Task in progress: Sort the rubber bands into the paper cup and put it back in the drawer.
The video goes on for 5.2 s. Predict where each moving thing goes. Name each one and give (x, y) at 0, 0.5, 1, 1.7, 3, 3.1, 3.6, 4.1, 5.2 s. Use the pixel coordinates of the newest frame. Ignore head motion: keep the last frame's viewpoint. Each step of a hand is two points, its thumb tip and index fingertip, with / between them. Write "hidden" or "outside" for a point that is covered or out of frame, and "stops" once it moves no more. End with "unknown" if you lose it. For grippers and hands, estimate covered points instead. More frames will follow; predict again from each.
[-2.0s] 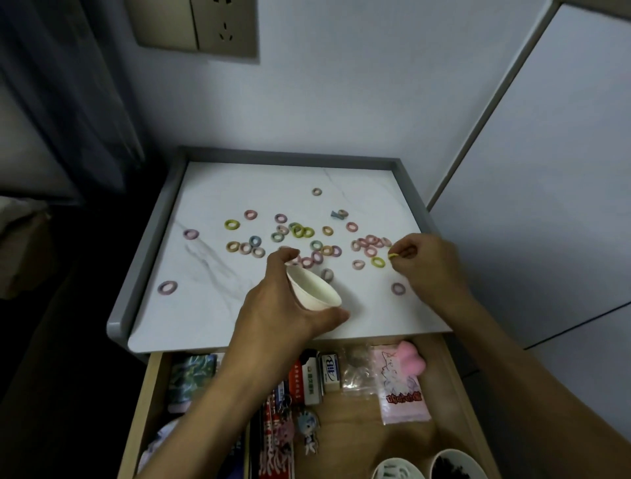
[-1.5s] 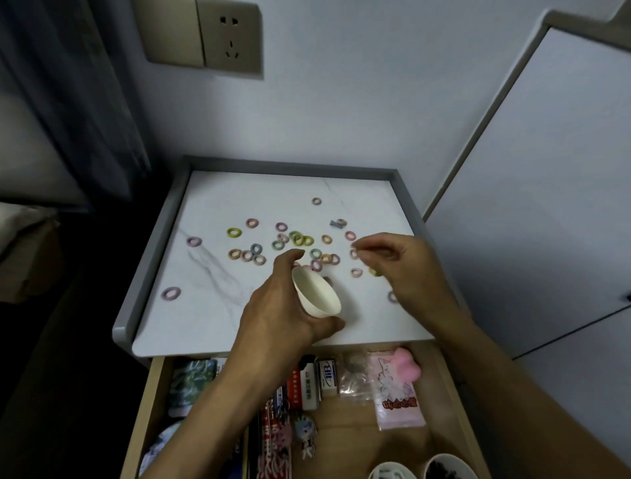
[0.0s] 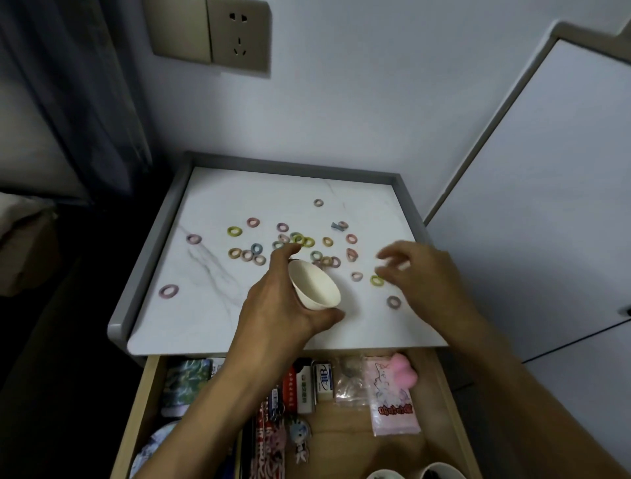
white paper cup: (313, 286) (302, 282) (300, 282) (258, 262) (241, 251) (236, 249) (232, 248) (239, 249) (238, 246)
yellow rubber band: (377, 281) (364, 266) hidden hidden hidden hidden hidden hidden hidden
bunch of yellow-green rubber bands: (302, 240) (302, 240) (302, 240) (302, 240) (302, 240) (302, 240) (296, 239) (293, 219) hidden
left hand: (344, 314)/(303, 241) (336, 305)/(292, 236) (333, 305)/(290, 235) (295, 283)/(242, 213) (280, 267)/(226, 206) (277, 267)/(221, 205) (274, 266)/(218, 205) (281, 265)/(228, 204) (277, 264)/(221, 201)
right hand: (374, 274)/(381, 266) (345, 268)/(358, 264) (336, 270)/(336, 264) (337, 249)/(336, 226) (296, 192)/(294, 187) (305, 198)/(312, 192) (290, 248)/(287, 241) (290, 215)/(285, 212) (317, 255)/(313, 252)

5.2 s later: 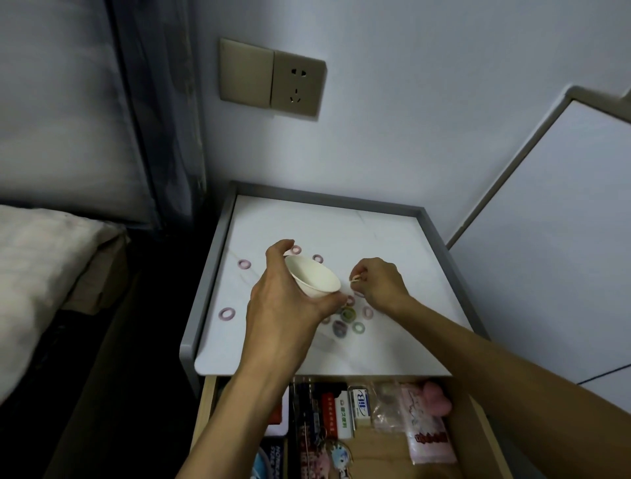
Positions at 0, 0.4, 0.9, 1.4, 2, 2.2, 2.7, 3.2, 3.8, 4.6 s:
white paper cup: (312, 278) (304, 275) (303, 272) (295, 271) (313, 277) (311, 275) (309, 276) (315, 281) (286, 272) (287, 279)
bunch of purple and blue rubber bands: (340, 329) (340, 329) (340, 329) (340, 329) (340, 329) (340, 329) (340, 329) (340, 329) (332, 319) (313, 237)
left hand: (348, 295)/(297, 236) (342, 292)/(289, 230) (341, 290)/(288, 226) (334, 289)/(281, 226) (349, 293)/(297, 230) (347, 291)/(293, 229) (348, 290)/(293, 232) (351, 300)/(302, 238) (328, 285)/(269, 229) (327, 296)/(270, 230)
right hand: (357, 284)/(352, 280) (344, 249)/(341, 243) (352, 263)/(358, 261) (339, 299)/(339, 297) (313, 272)/(304, 261) (328, 261)/(314, 250) (341, 311)/(343, 308) (318, 273)/(312, 262) (326, 333)/(320, 312) (303, 258)/(299, 253)

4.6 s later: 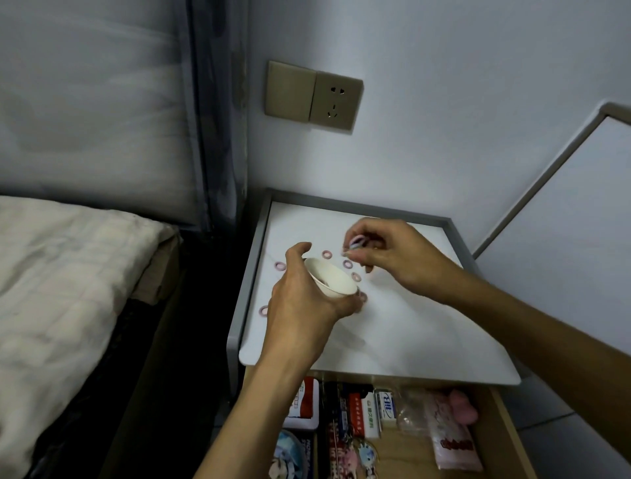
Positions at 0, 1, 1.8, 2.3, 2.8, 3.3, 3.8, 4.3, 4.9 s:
white paper cup: (330, 279) (279, 264) (306, 273) (253, 256) (247, 256) (260, 262) (274, 263) (273, 262) (283, 262)
yellow rubber band: hidden (310, 261) (310, 261) (310, 261) (305, 245) (298, 227) (270, 267) hidden hidden
pink rubber band: (326, 255) (326, 255) (326, 255) (326, 255) (318, 249) (306, 239) hidden hidden hidden
purple rubber band: (347, 264) (339, 272) (318, 254) hidden hidden hidden hidden hidden hidden
bunch of pink rubber bands: hidden (351, 296) (351, 296) (351, 296) (351, 296) (351, 296) (351, 296) (351, 292) (288, 249)
left hand: (367, 297)/(315, 235) (315, 279)/(258, 224) (343, 289)/(291, 228) (295, 270)/(238, 218) (285, 268)/(232, 218) (298, 274)/(243, 220) (315, 282)/(258, 220) (311, 277)/(254, 220) (323, 285)/(275, 219)
right hand: (344, 262)/(341, 257) (335, 276)/(331, 276) (316, 268)/(303, 258) (320, 265)/(326, 246) (309, 277)/(308, 276) (304, 232)/(300, 227) (337, 247)/(329, 244) (347, 295)/(347, 295) (277, 269)/(264, 253)

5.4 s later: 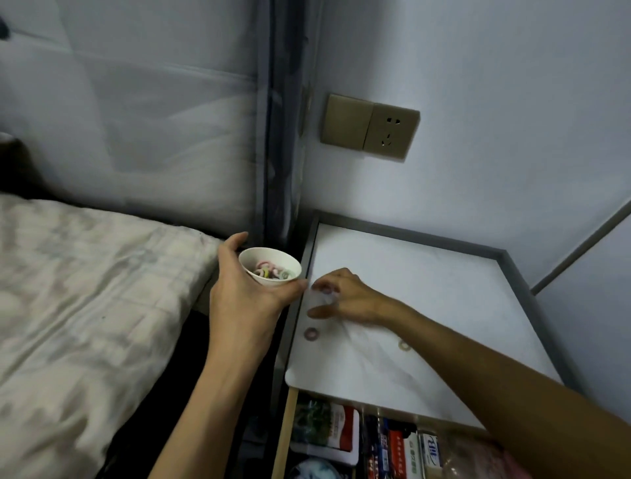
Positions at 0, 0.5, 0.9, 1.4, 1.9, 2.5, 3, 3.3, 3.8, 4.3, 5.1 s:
white paper cup: (269, 268) (287, 275) (302, 276) (324, 285) (355, 299) (397, 324) (502, 425) outside outside outside (451, 444)
wooden drawer with grey front: (414, 452) (414, 452) (414, 452) (414, 452) (414, 452) (414, 452) (414, 452) (414, 452) (414, 452) (414, 452) (401, 425)
purple rubber band: (312, 334) (333, 336) hidden hidden hidden hidden hidden hidden hidden hidden hidden
left hand: (309, 280)/(250, 230) (325, 290)/(271, 236) (342, 292)/(287, 236) (365, 307)/(313, 246) (397, 332)/(348, 250) (452, 379)/(405, 277) outside/(537, 393) outside outside outside (418, 446)/(405, 440)
right hand: (306, 319)/(309, 292) (333, 339)/(329, 336) (381, 319)/(383, 321) (404, 346)/(403, 348) (370, 295)/(365, 288) (423, 301)/(413, 289) (554, 433)/outside outside outside outside (475, 474)/(486, 454)

